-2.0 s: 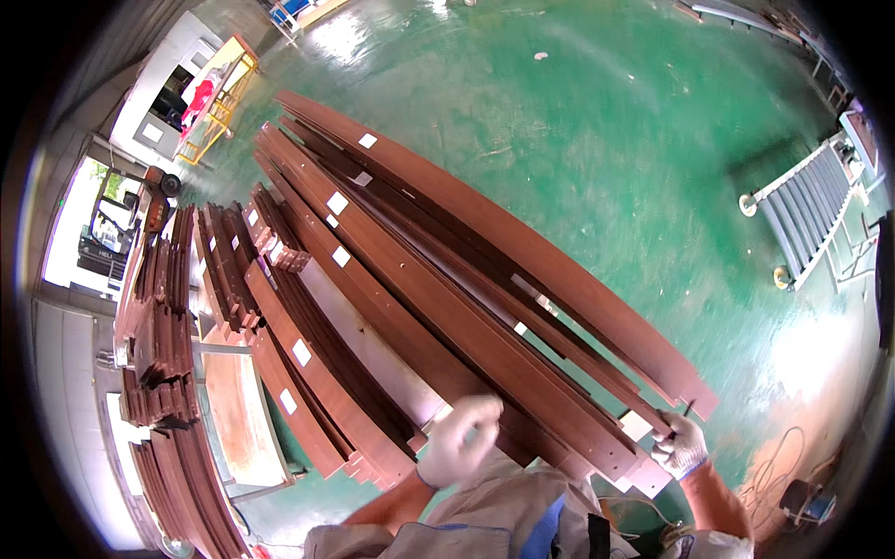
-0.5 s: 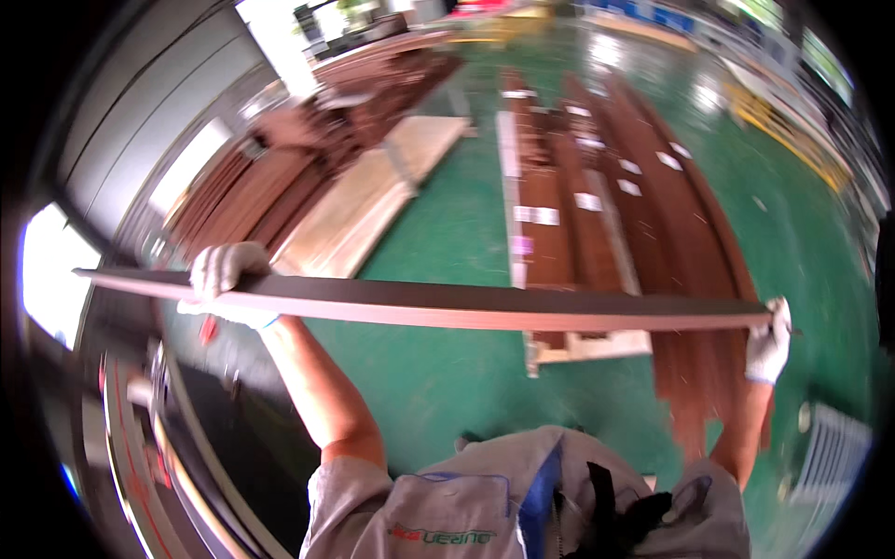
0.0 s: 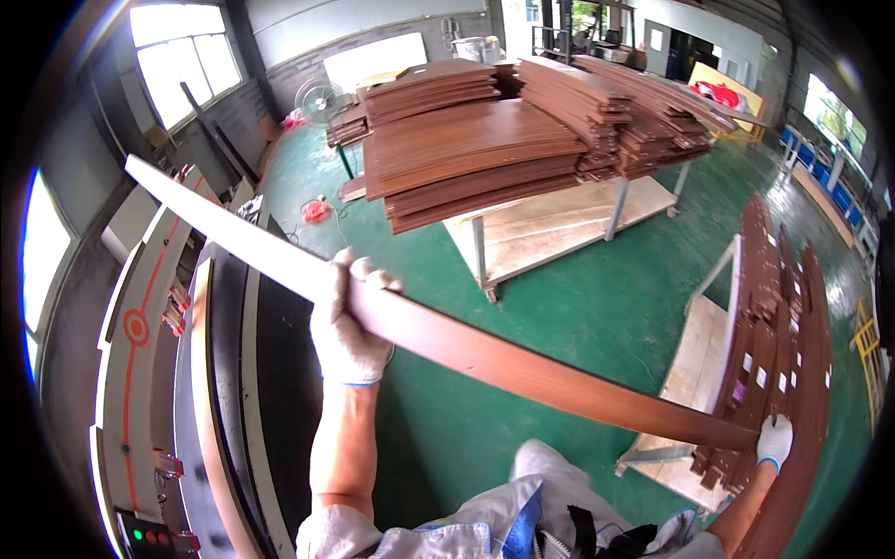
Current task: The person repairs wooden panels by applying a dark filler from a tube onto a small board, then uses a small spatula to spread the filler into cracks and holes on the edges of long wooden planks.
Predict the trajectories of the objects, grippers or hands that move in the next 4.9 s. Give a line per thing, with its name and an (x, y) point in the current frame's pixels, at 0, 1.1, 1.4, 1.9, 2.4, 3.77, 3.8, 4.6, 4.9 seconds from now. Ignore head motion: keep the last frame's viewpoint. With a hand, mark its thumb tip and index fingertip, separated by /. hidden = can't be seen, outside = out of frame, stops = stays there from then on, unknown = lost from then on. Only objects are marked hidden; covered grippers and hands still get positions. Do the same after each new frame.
long narrow brown plank with white label: (468, 349) (388, 100) (403, 91) (423, 90) (406, 86) (385, 89) (384, 88) (371, 93) (372, 94)
small metal spatula blade: (773, 418) (408, 151) (422, 118) (432, 106) hidden (357, 99) (357, 99) (367, 100) (370, 100)
left hand: (333, 266)/(348, 256) (394, 107)/(405, 109) (387, 100)/(398, 104) (348, 96)/(353, 95) (393, 83)/(404, 76) (397, 84)/(400, 85) (397, 83)/(400, 84) (386, 85)/(387, 87) (387, 85)/(387, 86)
right hand: (771, 412)/(771, 421) (406, 157)/(406, 153) (419, 123)/(424, 119) (427, 110)/(435, 102) (419, 105)/(426, 95) (350, 103)/(353, 99) (350, 102)/(353, 98) (362, 104)/(363, 100) (363, 105)/(365, 100)

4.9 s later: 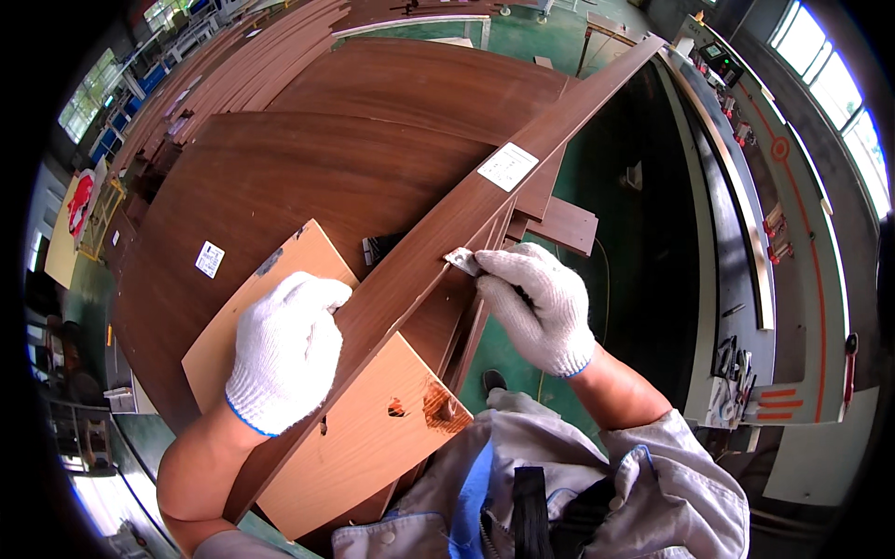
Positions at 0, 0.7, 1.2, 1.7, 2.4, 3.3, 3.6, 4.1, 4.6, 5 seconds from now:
long narrow brown plank with white label: (466, 205) (464, 208) (468, 207) (471, 203) (467, 210) (468, 205) (468, 205) (471, 204) (470, 206) (321, 168)
small metal spatula blade: (463, 260) (463, 258) (481, 272) (444, 266) (498, 322) (512, 345) (511, 349) (505, 355) (501, 348) (511, 356)
left hand: (322, 315)/(336, 297) (321, 312)/(337, 296) (323, 312)/(339, 294) (321, 309)/(337, 291) (314, 303)/(334, 287) (338, 309)/(339, 289) (343, 317)/(341, 288) (348, 327)/(341, 291) (369, 344)/(344, 292) (228, 269)/(222, 234)
right hand: (494, 287)/(487, 262) (496, 279)/(497, 262) (507, 301)/(504, 284) (490, 282)/(462, 228) (499, 343)/(489, 329) (505, 372)/(498, 352) (504, 374)/(496, 354) (501, 375)/(492, 354) (495, 368)/(489, 349) (507, 383)/(500, 356)

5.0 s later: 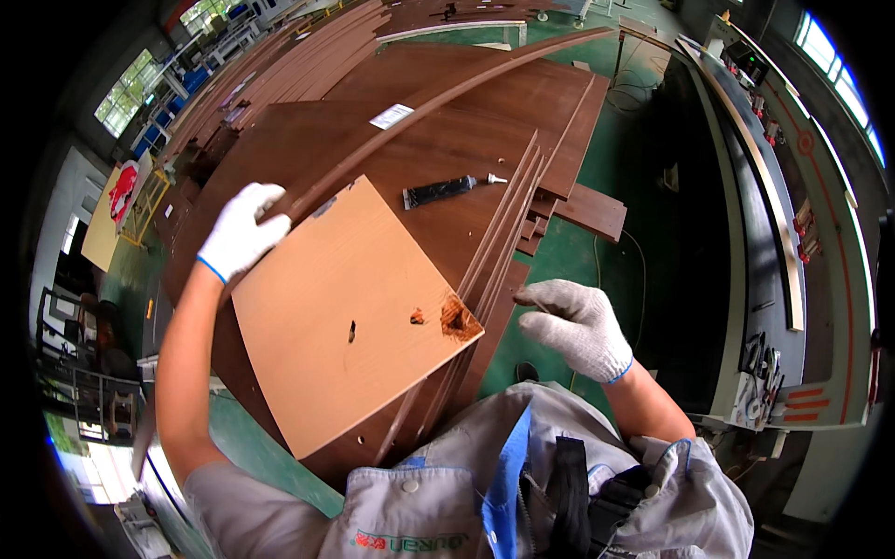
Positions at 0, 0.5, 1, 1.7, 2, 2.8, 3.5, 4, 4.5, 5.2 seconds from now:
long narrow brown plank with white label: (372, 141) (348, 139) stops
small metal spatula blade: (529, 300) (476, 310) (566, 260) (471, 250) (441, 249) (434, 265) (432, 273) (430, 274) (429, 276) (457, 248)
dark filler tube: (438, 191) (438, 191) (458, 184) (394, 198) (376, 231) (385, 261) (388, 262) (386, 264) (384, 266) (386, 258)
left hand: (284, 223)/(281, 196) (288, 253)/(285, 233) (432, 205)/(426, 172) (366, 214)/(384, 211) (349, 221)/(373, 250) (369, 266)/(380, 265) (381, 269)/(385, 268) (379, 271)/(385, 267) (381, 273)/(383, 270) (386, 264)/(387, 265)
right hand: (524, 324)/(520, 302) (497, 318)/(485, 319) (569, 285)/(559, 277) (495, 265)/(484, 266) (472, 268)/(458, 261) (469, 281)/(459, 259) (464, 290)/(463, 266) (459, 295)/(459, 266) (458, 299)/(458, 267) (487, 269)/(484, 247)

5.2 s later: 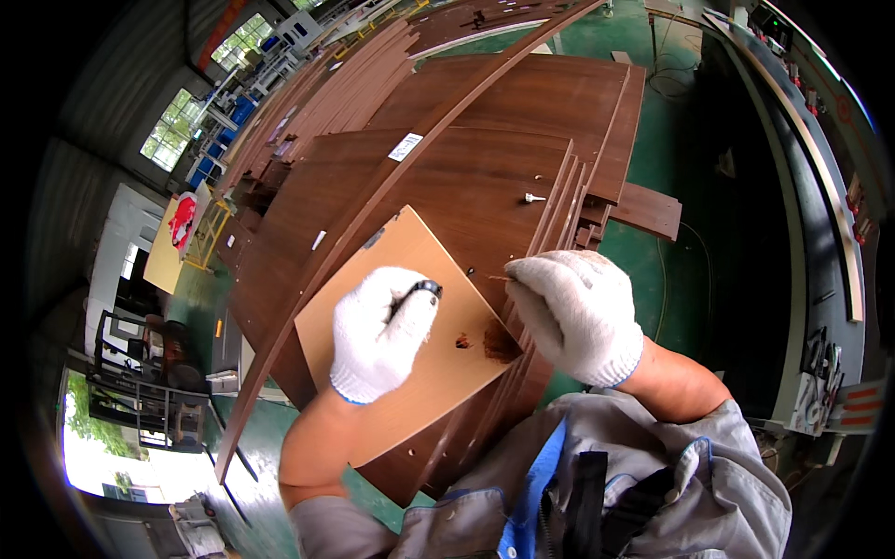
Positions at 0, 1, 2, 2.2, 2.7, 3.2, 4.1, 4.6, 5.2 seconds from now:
small metal spatula blade: (491, 275) (464, 318) (522, 320) (522, 328) (519, 328) (519, 320) (525, 329) (529, 329) (496, 336)
dark filler tube: (424, 289) (457, 229) stops
left hand: (426, 294)/(427, 295) (386, 220)/(387, 224) (384, 228)/(380, 225) stops
right hand: (522, 293)/(516, 273) (490, 313)/(479, 301) (556, 312)/(535, 296) (559, 320)/(538, 308) (552, 318)/(534, 310) (551, 309)/(536, 303) (556, 311)/(547, 303) (567, 333)/(541, 323) (532, 324)/(516, 325)

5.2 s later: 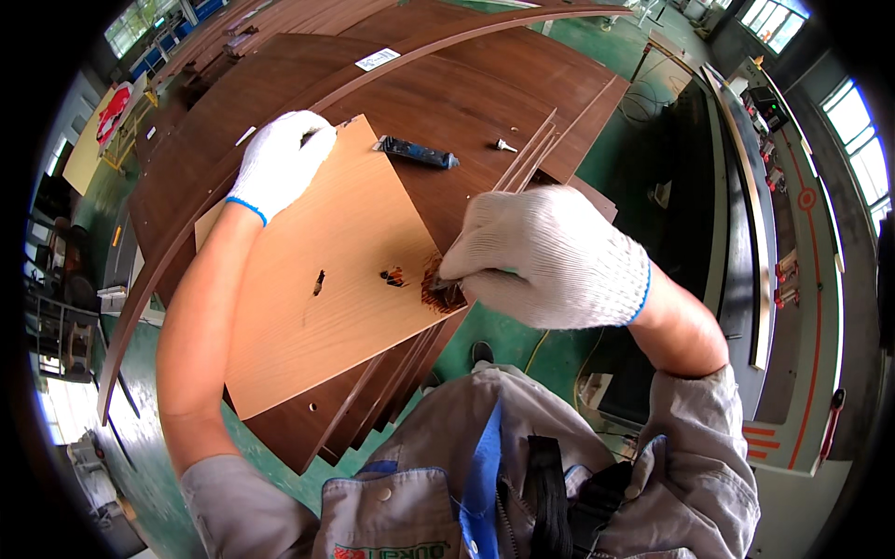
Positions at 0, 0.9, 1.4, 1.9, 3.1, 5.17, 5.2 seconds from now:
small metal spatula blade: (445, 281) (469, 290) (453, 292) (487, 281) (448, 286) (452, 268) (447, 271)
right hand: (490, 275)/(469, 273) (495, 262)/(488, 261) (484, 303)/(475, 293) (525, 281)/(510, 282) (483, 293)/(474, 286) (498, 262)/(487, 261) (491, 266)/(482, 264)

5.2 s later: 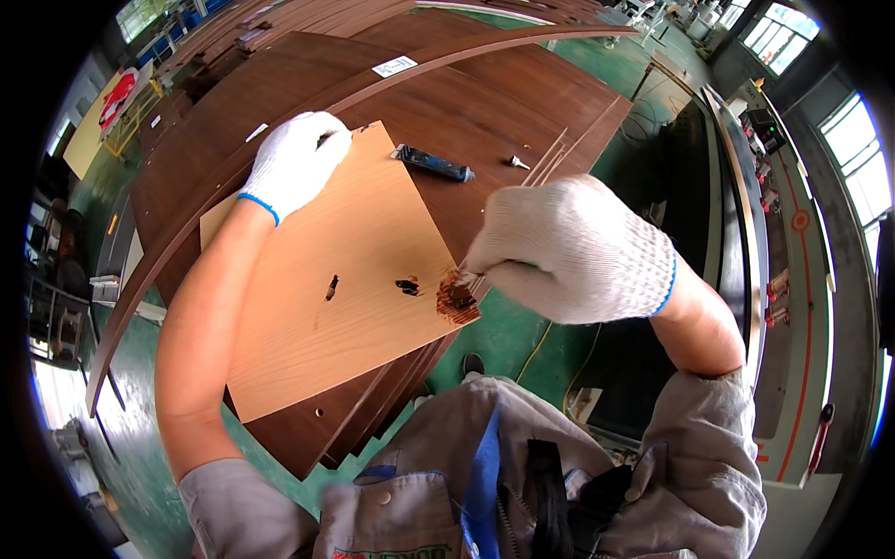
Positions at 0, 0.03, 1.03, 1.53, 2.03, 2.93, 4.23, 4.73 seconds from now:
small metal spatula blade: (466, 278) (461, 282) (483, 283) (474, 298) (463, 288) (476, 294) (484, 312) (486, 294)
right hand: (510, 275)/(499, 273) (504, 278)/(494, 276) (525, 287)/(512, 282) (516, 286)/(504, 285) (508, 282)/(497, 280) (519, 304)/(508, 297) (520, 305)/(523, 290) (517, 304)/(503, 295)

